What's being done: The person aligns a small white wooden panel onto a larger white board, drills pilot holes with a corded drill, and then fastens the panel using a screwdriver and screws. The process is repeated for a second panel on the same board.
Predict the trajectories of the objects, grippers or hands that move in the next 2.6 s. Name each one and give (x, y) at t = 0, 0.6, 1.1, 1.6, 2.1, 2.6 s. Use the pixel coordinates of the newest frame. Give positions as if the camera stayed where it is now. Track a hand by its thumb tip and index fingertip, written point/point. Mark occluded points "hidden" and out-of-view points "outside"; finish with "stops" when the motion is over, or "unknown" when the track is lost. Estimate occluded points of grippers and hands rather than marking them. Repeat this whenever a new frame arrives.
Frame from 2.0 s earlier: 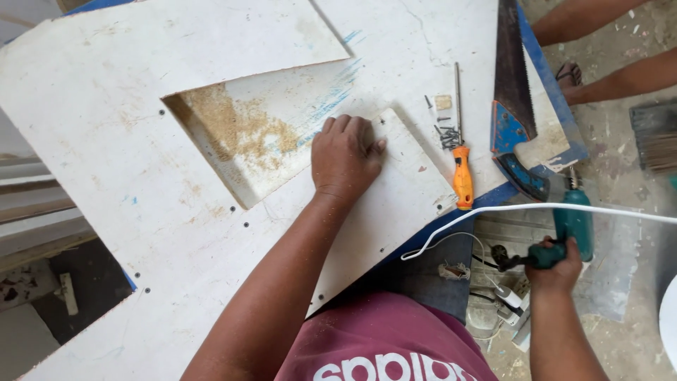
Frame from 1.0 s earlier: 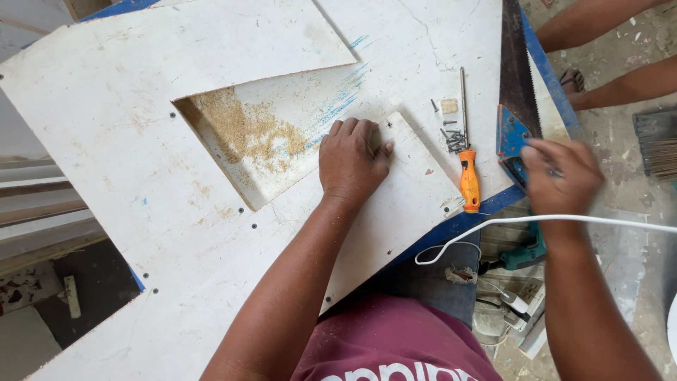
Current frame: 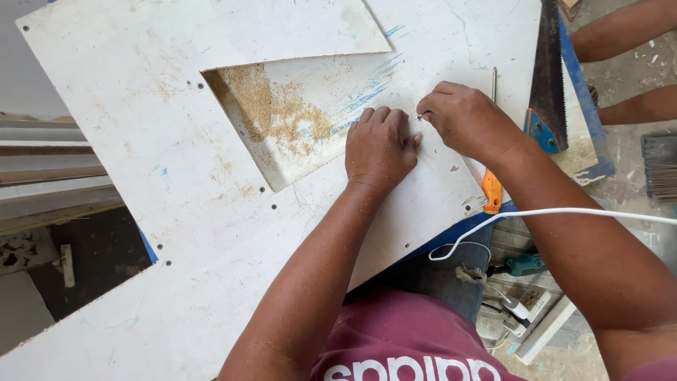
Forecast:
orange-handled screwdriver: (492, 173) (492, 173) (492, 173) (492, 173) (497, 156) (616, 104)
left hand: (415, 136)/(405, 125) (412, 140)/(404, 125) (415, 136)/(403, 106) (415, 137)/(407, 107) (415, 136)/(419, 112) (414, 136)/(417, 111)
right hand: (428, 113)/(421, 107) (417, 112)/(427, 113) (425, 116)/(423, 110) (463, 120)/(473, 124) (500, 181)/(519, 158) outside/(675, 49)

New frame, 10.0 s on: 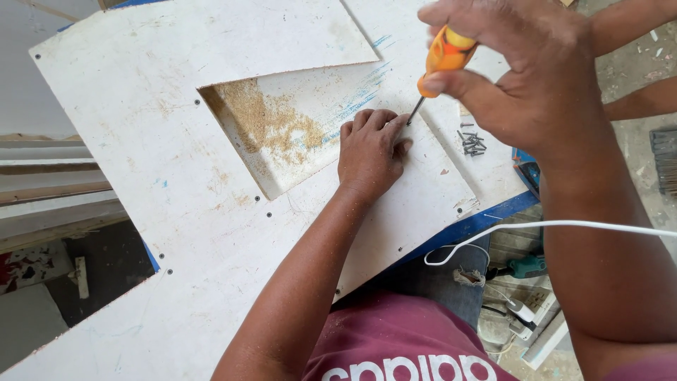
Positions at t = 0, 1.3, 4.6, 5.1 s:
orange-handled screwdriver: (435, 76) (444, 78) (452, 43) (448, 50)
left hand: (405, 143)/(407, 117) (405, 142)/(408, 117) (481, 45)/(463, 56) (478, 61)/(455, 67)
right hand: (416, 76)/(431, 21) (430, 43)/(440, 8) (446, 27)/(451, 33) unknown

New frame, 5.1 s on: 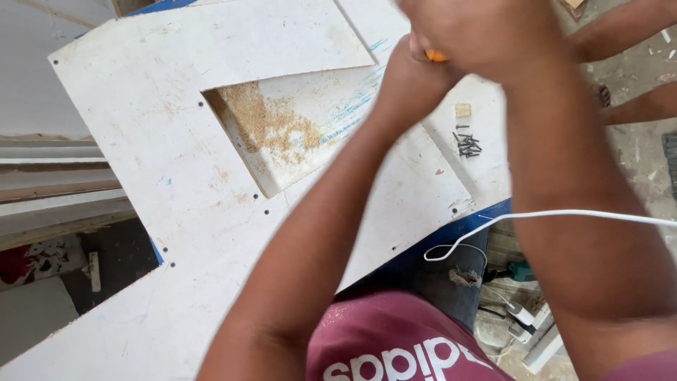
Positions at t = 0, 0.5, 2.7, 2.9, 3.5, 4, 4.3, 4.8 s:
orange-handled screwdriver: (436, 55) (468, 71) (437, 71) (434, 70) (439, 59) (428, 70) (433, 67) (443, 48)
left hand: (464, 66)/(443, 71) (492, 77)/(485, 67) (466, 85)/(452, 86) (467, 85)/(460, 70) (463, 69)/(451, 71) (447, 78)/(441, 85) (452, 78)/(439, 84) (453, 64)/(434, 78)

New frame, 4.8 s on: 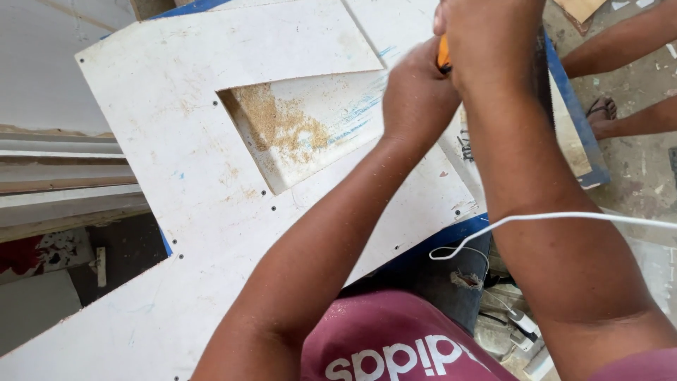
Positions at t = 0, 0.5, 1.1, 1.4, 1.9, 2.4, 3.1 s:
orange-handled screwdriver: (443, 55) (437, 66) (429, 79) (421, 71) (427, 74) (437, 88) hidden
left hand: (453, 71)/(435, 83) (449, 71)/(429, 82) (464, 87)/(463, 69) (436, 78)/(418, 88) (450, 83)/(437, 93) (462, 90)/(456, 69) (431, 80)/(421, 93)
right hand: (427, 23)/(428, 33) (389, 17)/(408, 47) (379, 51)/(366, 57) (389, 41)/(390, 51) (382, 31)/(411, 63) (392, 47)/(397, 62) (386, 31)/(389, 44)

